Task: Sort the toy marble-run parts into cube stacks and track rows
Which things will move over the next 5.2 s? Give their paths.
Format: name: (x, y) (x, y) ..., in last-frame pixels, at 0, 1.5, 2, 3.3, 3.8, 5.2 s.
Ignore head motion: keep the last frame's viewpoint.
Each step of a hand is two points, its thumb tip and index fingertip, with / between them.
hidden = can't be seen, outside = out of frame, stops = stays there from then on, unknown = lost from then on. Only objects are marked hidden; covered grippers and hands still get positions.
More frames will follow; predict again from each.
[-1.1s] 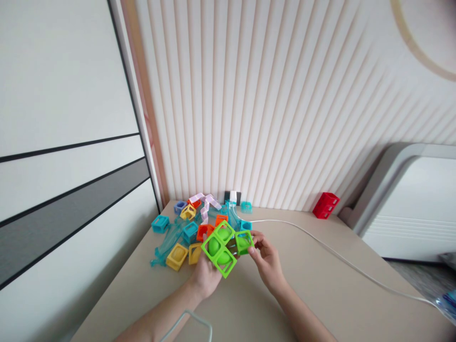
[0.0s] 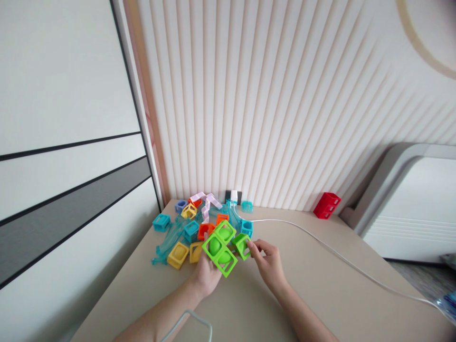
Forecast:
green four-cube block: (225, 247) (229, 251) (229, 252) (233, 258) (233, 259) (235, 275)
left hand: (218, 236)/(226, 226) (221, 232)/(231, 226) (220, 235)/(229, 227) (224, 243)/(232, 237) (227, 241)/(239, 238) (236, 247)/(241, 254)
right hand: (248, 242)/(247, 255) (247, 244)/(246, 256) (247, 247)/(245, 257) (238, 261)/(235, 243) (251, 249)/(236, 242) (251, 245)/(234, 250)

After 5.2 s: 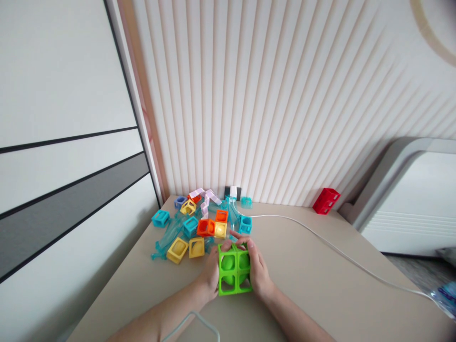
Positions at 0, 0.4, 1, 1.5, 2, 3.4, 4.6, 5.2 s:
green four-cube block: (234, 270) (228, 247) (233, 242) (243, 244) (233, 239) (241, 234) (260, 227) (309, 207)
left hand: (235, 242)/(240, 249) (222, 229)/(233, 226) (225, 237)/(228, 227) (237, 245)/(234, 226) (232, 239)/(227, 227) (232, 246)/(228, 228) (230, 240)/(234, 227) (244, 254)/(247, 258)
right hand: (250, 241)/(233, 245) (247, 240)/(245, 223) (247, 235)/(241, 230) (254, 236)/(255, 223) (245, 239)/(237, 227) (233, 254)/(252, 224) (247, 239)/(272, 215) (299, 206)/(318, 205)

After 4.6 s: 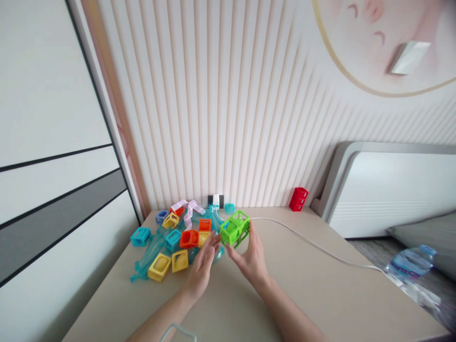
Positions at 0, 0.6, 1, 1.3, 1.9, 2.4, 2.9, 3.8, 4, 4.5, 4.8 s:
green four-cube block: (235, 228) (283, 206) (281, 202) stops
orange cube: (205, 225) (205, 225) (205, 225) (205, 225) (205, 225) (205, 225) (205, 225) (208, 234) stops
yellow cube: (204, 238) (204, 238) (204, 238) (204, 238) (204, 238) (204, 238) (204, 238) (210, 246) (211, 245) (213, 243) (217, 241)
left hand: (212, 247)/(216, 233) (225, 258)/(229, 262) (226, 260)/(231, 265) (226, 261)/(232, 267) (220, 266)/(230, 263) (196, 241)/(195, 226) (192, 244)/(195, 229) (199, 238)/(191, 227) (196, 237)/(188, 227) (191, 235)/(186, 228) (190, 236)/(186, 229)
right hand: (228, 243)/(249, 217) (276, 207)/(291, 203) (274, 206)/(289, 202) (273, 205)/(288, 202) (238, 222)/(236, 216) (232, 238)/(227, 229) (227, 240)/(219, 231) (215, 248)/(211, 245) (216, 246)/(212, 242) (217, 245)/(215, 241) (220, 243)/(216, 237)

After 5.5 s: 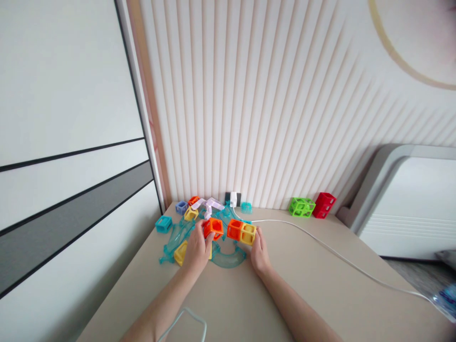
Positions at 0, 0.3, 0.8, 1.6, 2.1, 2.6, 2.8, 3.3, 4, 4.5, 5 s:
orange cube: (213, 229) (216, 231) (218, 235) (218, 235) (220, 234) (219, 233) (217, 233) (215, 233) (216, 234) (222, 239) (222, 237)
yellow cube: (248, 234) (249, 233) (249, 235) (250, 235) (250, 235) (248, 232) (245, 235) (238, 237) (237, 240) stops
left hand: (211, 231)/(208, 222) (215, 233)/(212, 220) (223, 239)/(221, 227) (223, 240)/(221, 226) (221, 240)/(225, 229) (222, 238)/(220, 223) (222, 237)/(218, 223) (220, 236)/(215, 225) (215, 236)/(218, 224) (218, 240)/(227, 233) (218, 240)/(230, 233)
right hand: (256, 230)/(248, 233) (257, 229)/(250, 232) (256, 230)/(249, 227) (256, 231)/(249, 227) (256, 229)/(249, 233) (255, 234)/(251, 233) (251, 237)/(248, 235) (244, 244)/(239, 242) (241, 247)/(237, 243) (245, 242)/(244, 237) (246, 242)/(244, 238)

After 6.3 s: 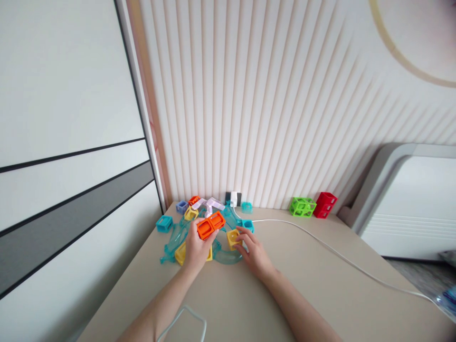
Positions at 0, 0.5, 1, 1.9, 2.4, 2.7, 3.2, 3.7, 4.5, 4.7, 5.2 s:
orange cube: (205, 229) (210, 233) (221, 242) (226, 249) (228, 244) (228, 247) (228, 249) (227, 248) (256, 231) (258, 229) (253, 234)
orange cube: (217, 221) (224, 228) (236, 240) (240, 244) (242, 243) (240, 246) (239, 248) (239, 247) (267, 223) (270, 221) (263, 222)
yellow cube: (234, 238) (228, 247) hidden hidden hidden (232, 241) stops
orange cube: (194, 200) (194, 200) (194, 200) (194, 200) (194, 200) (196, 199) (197, 196) (198, 192) (238, 229) (242, 248) (243, 259)
left hand: (217, 228)/(205, 221) (221, 233)/(212, 226) (228, 247)/(223, 231) (234, 256)/(230, 236) (198, 196)/(199, 193) (198, 204)/(198, 202) (195, 198)/(196, 199) (194, 192)/(196, 192) (229, 231)/(235, 218) (232, 241)/(238, 227) (238, 251)/(242, 247)
right hand: (237, 244)/(235, 242) (230, 249)/(223, 236) (236, 249)/(237, 226) (239, 256)/(242, 228) (238, 252)/(238, 237) (237, 256)/(237, 239) (235, 259)/(235, 241) (235, 258)/(235, 240) (270, 227)/(258, 226) (275, 224)/(262, 224) (270, 225)/(256, 228)

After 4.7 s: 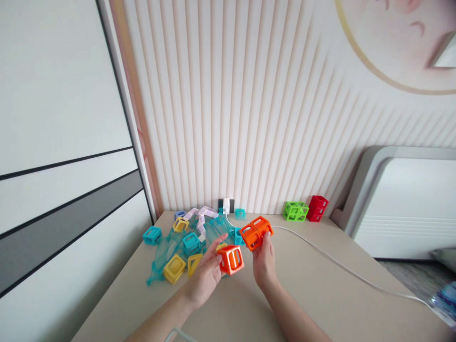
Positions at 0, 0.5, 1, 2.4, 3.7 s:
orange cube: (251, 237) (245, 243) (243, 242) (227, 245) (230, 247)
orange cube: (262, 228) (254, 230) (252, 230) (228, 227) (234, 232)
orange cube: (232, 259) (232, 271) (229, 270) (224, 266) (224, 261)
left hand: (222, 253)/(229, 236) (229, 262)/(234, 258) (225, 256)/(237, 257) (215, 252)/(223, 246) (222, 258)/(222, 241)
right hand: (267, 232)/(254, 231) (262, 233)/(248, 236) (258, 234)/(246, 237) (236, 253)/(228, 243) (231, 260)/(227, 245)

